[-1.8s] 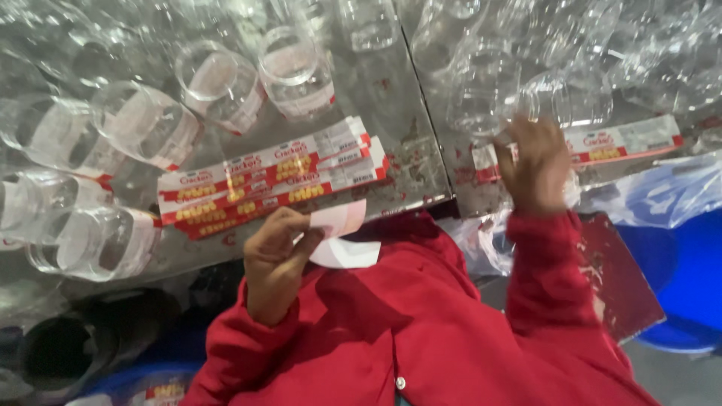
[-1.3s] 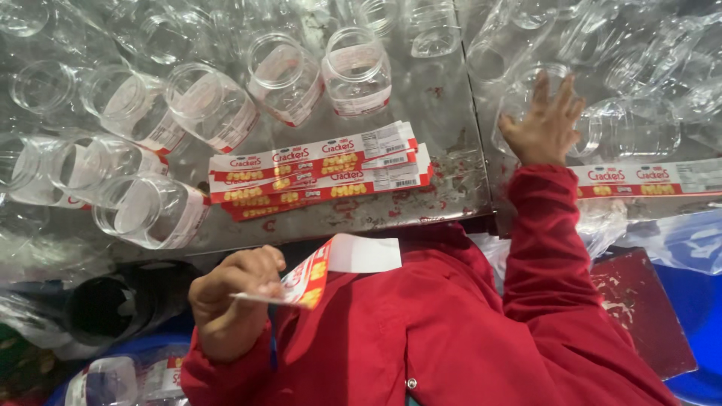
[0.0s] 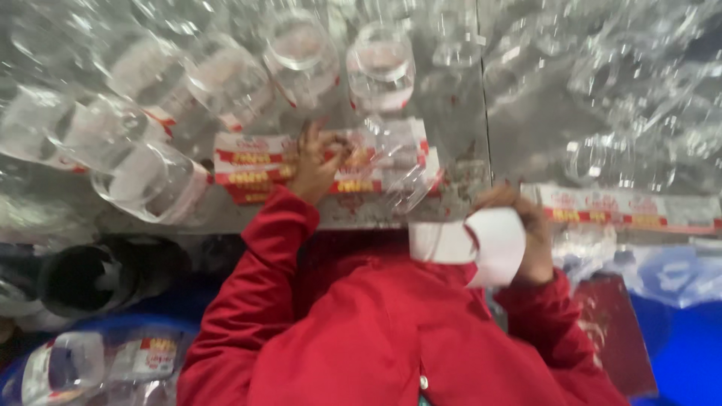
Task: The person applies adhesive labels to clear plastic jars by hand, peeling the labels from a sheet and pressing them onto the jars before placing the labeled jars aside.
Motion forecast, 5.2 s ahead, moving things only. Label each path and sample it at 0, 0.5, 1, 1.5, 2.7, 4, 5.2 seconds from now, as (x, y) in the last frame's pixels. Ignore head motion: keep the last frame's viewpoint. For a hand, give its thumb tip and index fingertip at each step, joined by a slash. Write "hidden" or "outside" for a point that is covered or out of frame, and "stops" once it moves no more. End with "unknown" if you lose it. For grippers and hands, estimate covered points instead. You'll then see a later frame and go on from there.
red and white Crackers label: (485, 239) (439, 211) (407, 241) (408, 214) (343, 138) (296, 111) (296, 111)
clear plastic jar: (395, 164) (385, 232) (390, 232) (395, 232) (341, 135) (290, 88) (290, 88)
red and white Crackers label: (282, 149) (282, 149) (282, 149) (282, 149) (282, 149) (325, 158) (364, 196)
left hand: (346, 148)/(347, 144) (376, 207)/(370, 174) (373, 225)/(377, 174) (361, 214)/(360, 190) (356, 155)/(345, 155) (361, 173)/(361, 172) (373, 215)/(374, 200)
right hand: (480, 228)/(478, 210) (472, 203)/(470, 198) (437, 230)/(429, 222) (417, 230)/(420, 202) (470, 181)/(467, 168) (436, 209)/(431, 195) (475, 184)/(456, 180)

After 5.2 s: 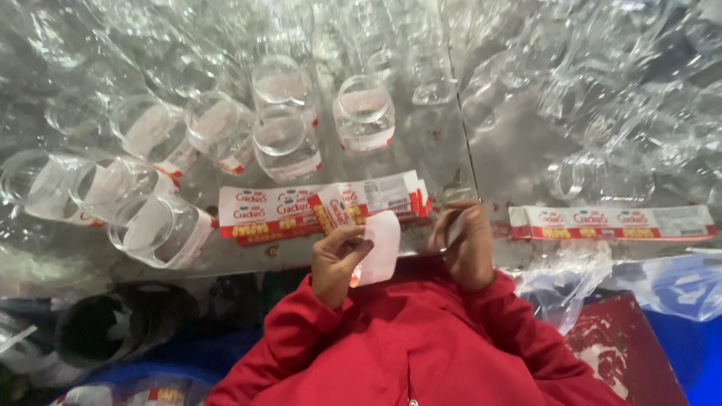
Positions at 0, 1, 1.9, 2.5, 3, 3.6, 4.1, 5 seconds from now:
red and white Crackers label: (363, 231) (411, 292) (399, 280) (409, 272) (402, 276) (407, 280) (396, 297) (470, 265)
clear plastic jar: (598, 177) (598, 177) (598, 177) (598, 177) (598, 177) (464, 147) (381, 181) (384, 299)
left hand: (372, 249)/(372, 235) (407, 286)/(410, 277) (424, 305)/(428, 292) (413, 310)/(419, 293) (409, 307)/(411, 293) (426, 309)/(427, 295) (390, 296)/(392, 294) (376, 277)/(374, 239)
right hand: (463, 212)/(446, 211) (419, 269)/(417, 263) (437, 295)/(442, 287) (541, 250)/(538, 254) (586, 245)/(587, 241) (486, 170)/(493, 167) (406, 283)/(396, 228) (485, 243)/(484, 235)

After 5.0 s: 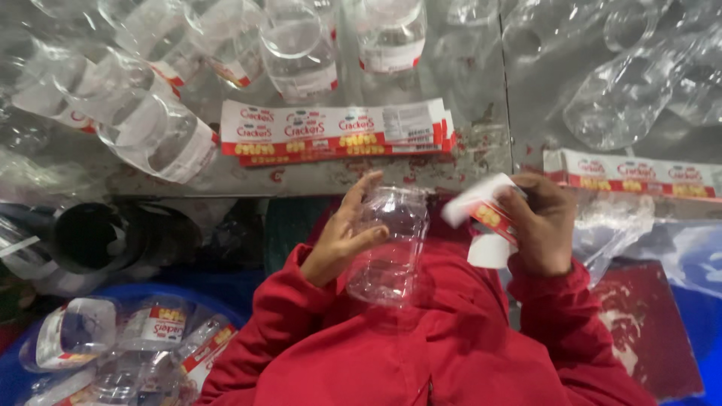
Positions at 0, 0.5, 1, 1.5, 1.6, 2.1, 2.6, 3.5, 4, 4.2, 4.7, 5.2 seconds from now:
red and white Crackers label: (485, 214) (409, 239) (401, 237) (408, 214) (400, 210) (416, 202) (370, 205) (189, 149) stops
clear plastic jar: (387, 242) (384, 241) (391, 238) (391, 204) (390, 195) (399, 204) (346, 205) (158, 142) stops
red and white Crackers label: (333, 126) (333, 126) (333, 126) (333, 126) (333, 126) (333, 126) (333, 126) (333, 126) (333, 122) (329, 120) (366, 208) (388, 232)
left hand: (380, 220)/(381, 179) (346, 214)/(373, 177) (364, 227)/(369, 180) (343, 202)/(348, 206) (352, 212)/(348, 213) (376, 235)/(359, 234) (347, 222)/(331, 223) (309, 125)/(291, 105) (346, 136)/(348, 133) (344, 133)/(342, 136) (398, 238)/(394, 223) (409, 240)/(407, 234)
right hand: (505, 192)/(505, 184) (444, 225)/(433, 208) (438, 236)/(435, 227) (407, 251)/(432, 217) (411, 233)/(412, 218) (427, 208)/(432, 184) (386, 232)/(400, 179) (370, 270)/(362, 252) (371, 266)/(363, 250) (375, 260)/(367, 246) (420, 206)/(421, 190) (425, 204)/(419, 207)

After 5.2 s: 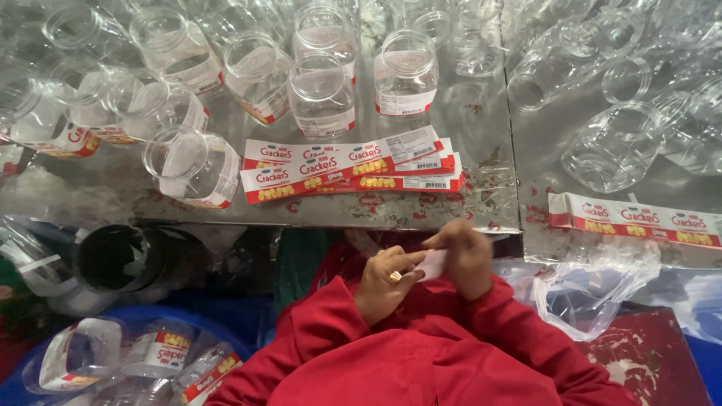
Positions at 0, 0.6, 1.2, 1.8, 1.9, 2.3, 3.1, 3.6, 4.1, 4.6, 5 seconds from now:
red and white Crackers label: (400, 262) (419, 263) (490, 218) (390, 258) (400, 257) (392, 254) (408, 257) (413, 248) (430, 248) stops
clear plastic jar: (615, 144) (615, 144) (615, 144) (615, 144) (615, 144) (615, 144) (615, 144) (615, 144) (615, 144) (615, 144) (557, 127)
left hand: (419, 272)/(418, 265) (418, 270)/(419, 255) (376, 257)/(373, 259) (421, 284)/(416, 281) (416, 284)/(420, 273) (419, 285)/(422, 275) (422, 285)/(426, 271) (414, 278)/(416, 262) (420, 282)/(421, 267) (417, 282)/(419, 266) (413, 278)/(415, 262)
right hand: (435, 237)/(429, 240) (469, 218)/(464, 226) (577, 224)/(586, 239) (428, 272)/(423, 263) (438, 260)/(433, 252) (420, 275)/(420, 263) (541, 227)/(532, 237) (585, 262)/(580, 260) (625, 261)/(616, 255) (555, 136)/(582, 103) (554, 93)/(580, 66)

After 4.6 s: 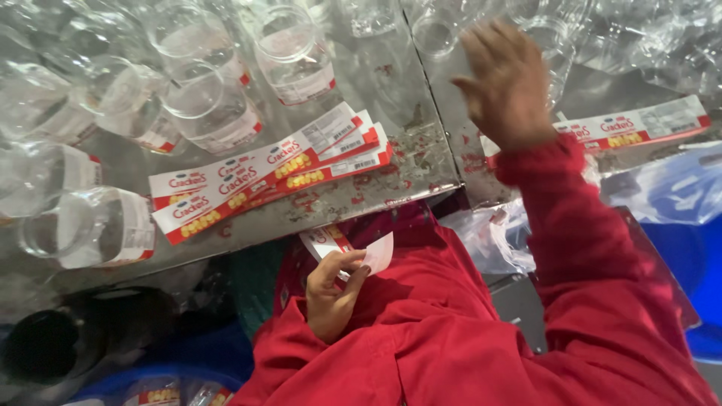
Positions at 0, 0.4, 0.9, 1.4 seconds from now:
clear plastic jar: (536, 65) (460, 68) (460, 126) (316, 122)
right hand: (460, 79)/(473, 37) (448, 31)/outside (441, 97)/(451, 81) (325, 148)/(295, 128)

